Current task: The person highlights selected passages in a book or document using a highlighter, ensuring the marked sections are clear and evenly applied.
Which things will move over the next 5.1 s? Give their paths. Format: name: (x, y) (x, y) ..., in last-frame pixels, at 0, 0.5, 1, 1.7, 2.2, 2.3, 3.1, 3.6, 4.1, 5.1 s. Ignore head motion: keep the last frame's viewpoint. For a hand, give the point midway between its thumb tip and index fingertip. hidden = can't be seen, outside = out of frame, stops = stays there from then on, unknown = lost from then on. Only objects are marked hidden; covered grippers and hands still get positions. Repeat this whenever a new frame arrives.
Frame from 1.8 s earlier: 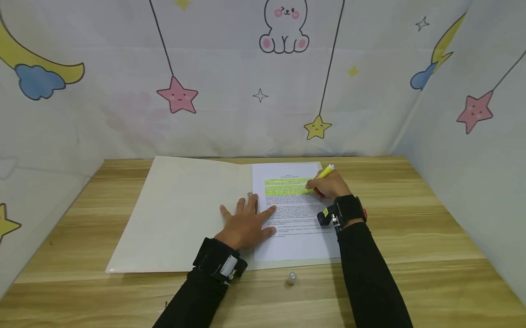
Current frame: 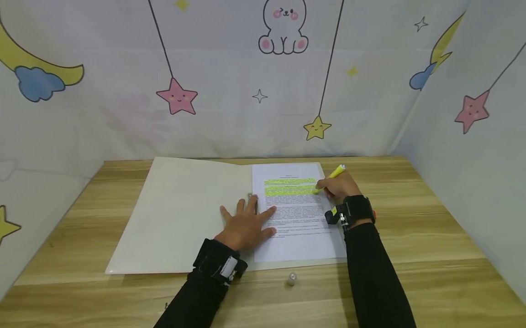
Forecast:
yellow highlighter: (332, 176) (336, 176) (339, 175) (345, 155) (350, 145) (354, 145) (349, 147) (329, 151) (313, 156) (299, 160)
translucent highlighter cap: (292, 279) (292, 279) (292, 279) (292, 279) (292, 279) (293, 273) (297, 243) (267, 172) stops
left hand: (271, 217) (271, 216) (271, 216) (272, 217) (283, 242) (292, 266) (294, 244) (261, 174) stops
right hand: (317, 188) (319, 188) (321, 187) (322, 159) (321, 150) (323, 149) (318, 152) (302, 156) (286, 163) (272, 169)

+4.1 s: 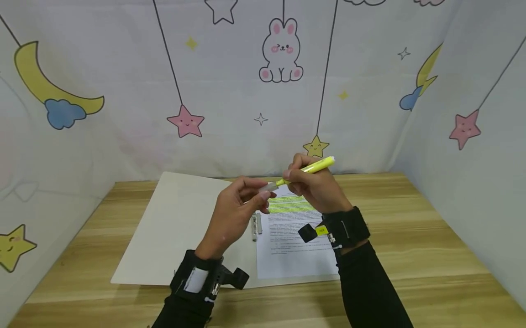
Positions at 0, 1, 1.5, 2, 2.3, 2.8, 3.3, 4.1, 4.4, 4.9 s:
yellow highlighter: (309, 169) (296, 174) (287, 187) (298, 204) (338, 196) (359, 211) (360, 217) hidden hidden hidden
translucent highlighter cap: (268, 188) (266, 188) (258, 191) (273, 196) (321, 181) (351, 195) (354, 200) hidden hidden hidden
cream clip folder: (238, 231) (238, 231) (238, 231) (238, 231) (238, 231) (238, 231) (237, 233) (239, 232) (240, 228) (279, 230)
left hand: (263, 189) (260, 189) (255, 191) (261, 197) (240, 192) (180, 190) (154, 204) (152, 197) (152, 189) (207, 171)
right hand: (284, 177) (272, 183) (286, 187) (289, 204) (327, 194) (352, 209) (353, 215) (326, 210) (324, 209) (320, 208)

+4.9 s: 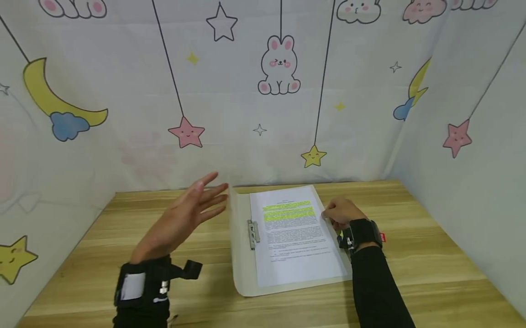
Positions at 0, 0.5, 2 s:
cream clip folder: (279, 237) (289, 231) (285, 239)
left hand: (209, 180) (266, 221) (262, 235)

